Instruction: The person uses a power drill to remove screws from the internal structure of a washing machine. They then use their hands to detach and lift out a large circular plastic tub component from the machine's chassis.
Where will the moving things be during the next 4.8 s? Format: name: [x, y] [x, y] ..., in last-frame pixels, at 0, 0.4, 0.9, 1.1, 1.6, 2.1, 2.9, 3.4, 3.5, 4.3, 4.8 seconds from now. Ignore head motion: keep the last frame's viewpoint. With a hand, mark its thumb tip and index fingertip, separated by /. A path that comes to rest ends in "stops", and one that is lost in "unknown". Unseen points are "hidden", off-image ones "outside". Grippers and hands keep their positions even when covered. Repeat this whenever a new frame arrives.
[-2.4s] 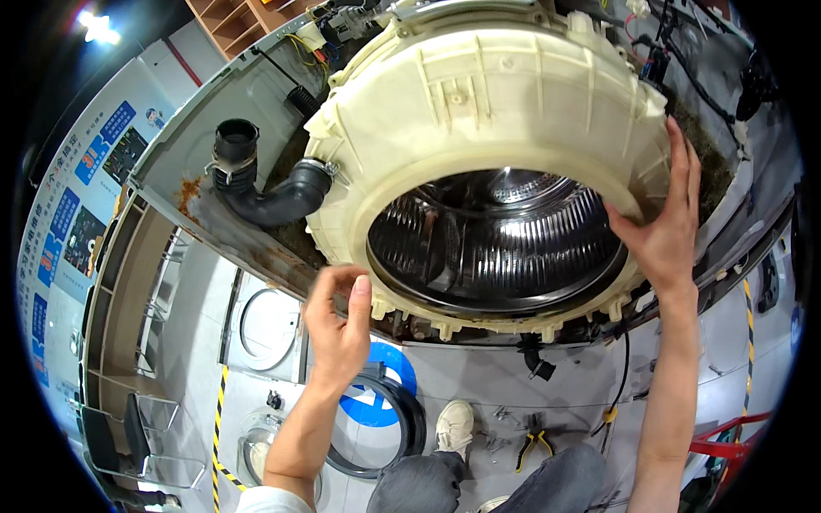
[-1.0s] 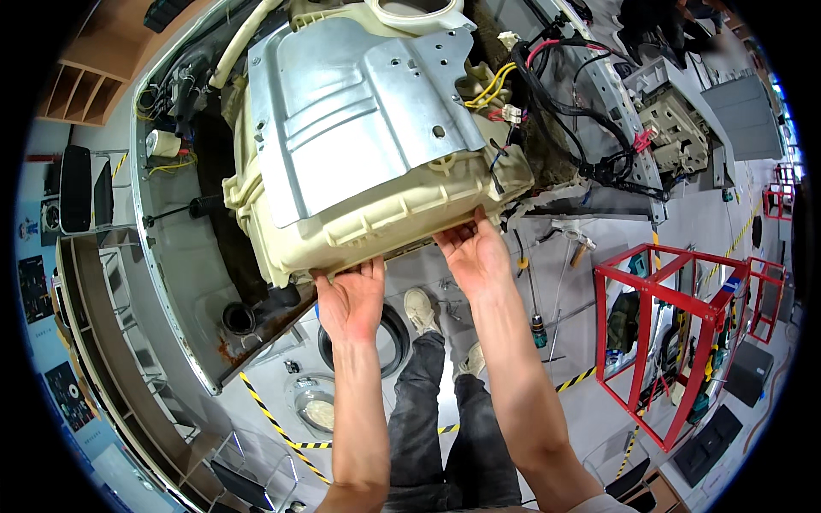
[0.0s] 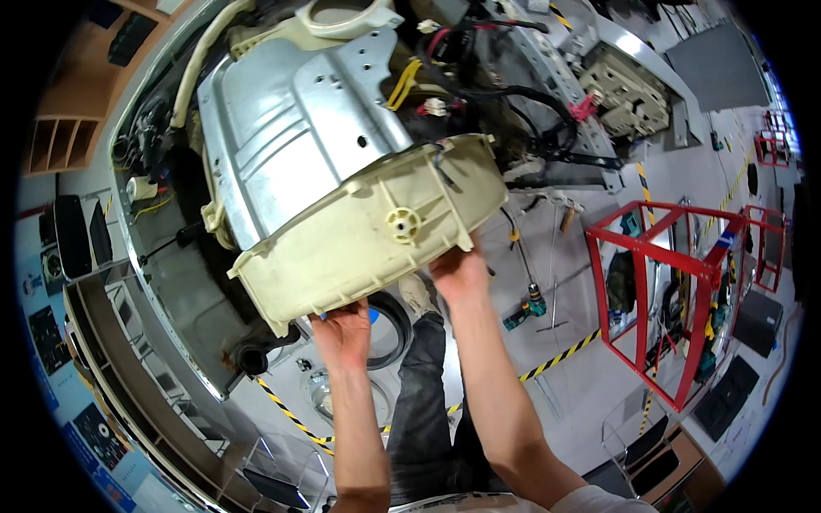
cream plastic tub ring with black hose: [372, 237] [385, 261] [392, 306] [400, 305] [415, 267] [408, 241] [393, 251] [380, 260] [391, 251] [403, 288] [397, 302]
left hand: [306, 300]/[320, 279] [312, 323]/[326, 300] [331, 356]/[349, 335] [336, 353]/[352, 336] [340, 312]/[341, 302] [346, 310]/[346, 290] [317, 353]/[309, 332] [311, 362]/[305, 339] [320, 336]/[311, 318] [348, 325]/[336, 313] [334, 327]/[316, 322]
right hand: [469, 222]/[447, 212] [468, 261]/[451, 250] unknown

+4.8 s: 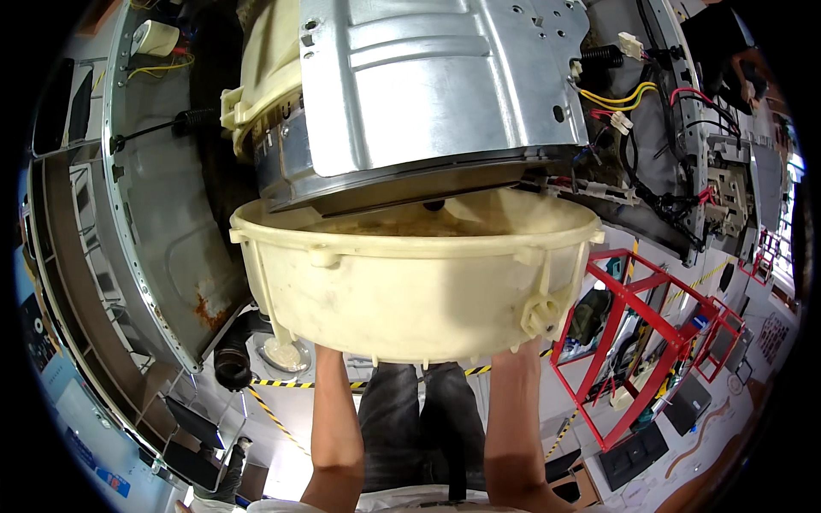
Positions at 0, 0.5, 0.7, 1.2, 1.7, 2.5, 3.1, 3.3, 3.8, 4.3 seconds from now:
cream plastic tub ring with black hose: [413, 276] [412, 295] [407, 295] [421, 270] [453, 209] [445, 187] [430, 198] [436, 213] [436, 254] [440, 324]
left hand: [323, 279]/[301, 268] [308, 279]/[287, 270] [303, 289]/[282, 280] [326, 276]/[305, 270] [368, 263]/[351, 264] [352, 218]/[340, 217] [345, 224]/[327, 223] [376, 250]/[368, 250] [361, 236]/[349, 240] [340, 300]/[325, 300]
right hand: [535, 292]/[518, 281] [511, 308]/[496, 295] [509, 306]/[495, 293] [524, 273]/[511, 261] [560, 243]/[547, 234] [582, 196]/[561, 201] [591, 217]/[583, 208] [602, 227]/[594, 211] [551, 272]/[538, 254] [530, 354]/[513, 347]

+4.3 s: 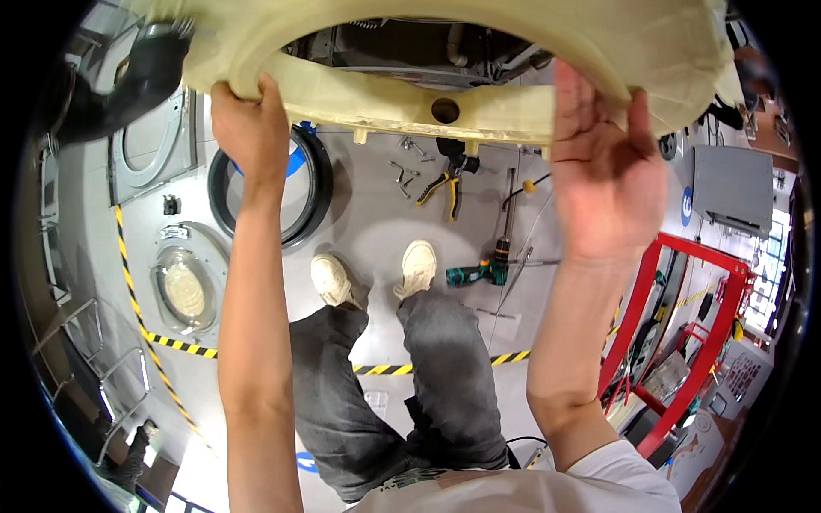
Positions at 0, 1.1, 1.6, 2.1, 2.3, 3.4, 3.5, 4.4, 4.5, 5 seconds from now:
cream plastic tub ring with black hose: [449, 51] outside [244, 253] [258, 465] [283, 512] [278, 462] [279, 462] [257, 436] [249, 448] [249, 448]
left hand: [268, 75]/[245, 82] [278, 479]/[281, 449] outside/[370, 500] outside outside [330, 488]/[320, 462] [329, 486]/[321, 460] [337, 436]/[345, 427] [346, 440]/[355, 435] [330, 469]/[336, 466]
right hand: [644, 104]/[618, 53] outside unknown

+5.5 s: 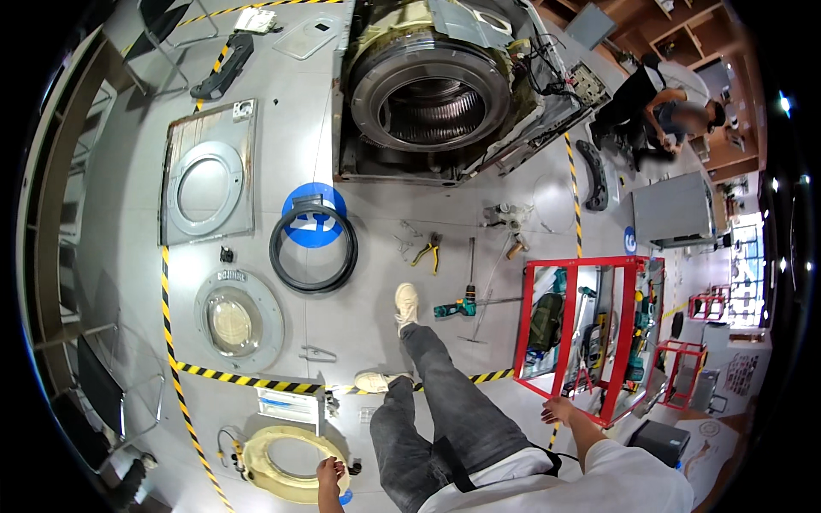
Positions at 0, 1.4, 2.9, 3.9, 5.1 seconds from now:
left hand: [330, 456]/[334, 457] [456, 68]/[456, 37] [438, 69]/[445, 36] [431, 130]/[440, 104] [377, 275]/[369, 276]
right hand: [543, 405]/[542, 407] [497, 417]/[492, 417] [480, 403]/[476, 407] [491, 406]/[486, 410] [437, 313]/[438, 321]

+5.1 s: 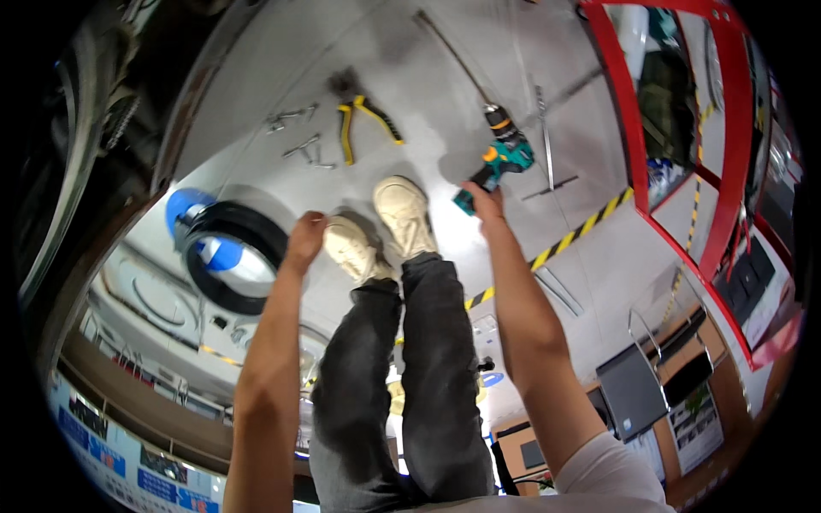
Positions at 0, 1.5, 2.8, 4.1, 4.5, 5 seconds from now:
teal cordless drill with long bit: [505, 151] outside hidden hidden hidden hidden
left hand: [325, 218]/[323, 219] outside unknown
right hand: [464, 183]/[476, 180] outside unknown

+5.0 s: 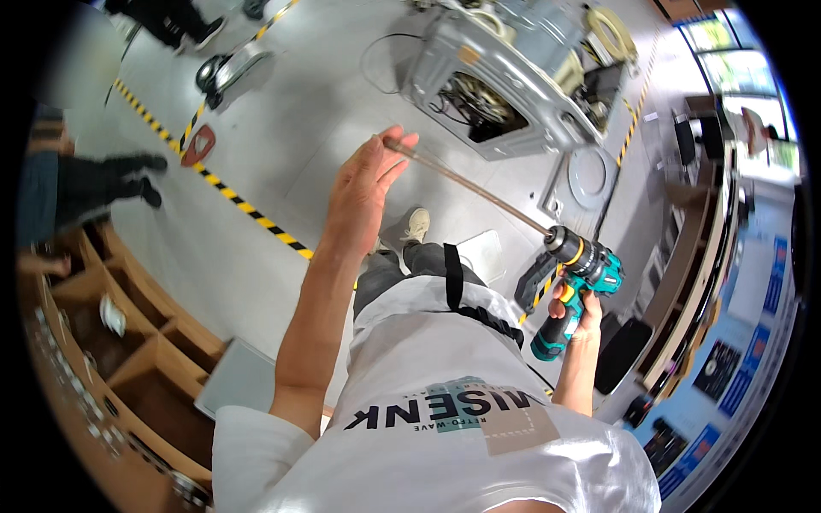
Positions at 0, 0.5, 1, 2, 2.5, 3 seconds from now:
teal cordless drill with long bit: [585, 267] [565, 231] [447, 28] outside outside outside
left hand: [371, 146]/[394, 134] [359, 108]/[373, 112] [199, 39]/[228, 34] outside outside outside
right hand: [591, 293]/[561, 271] [557, 262]/[534, 242] [454, 31]/[434, 30] outside outside outside

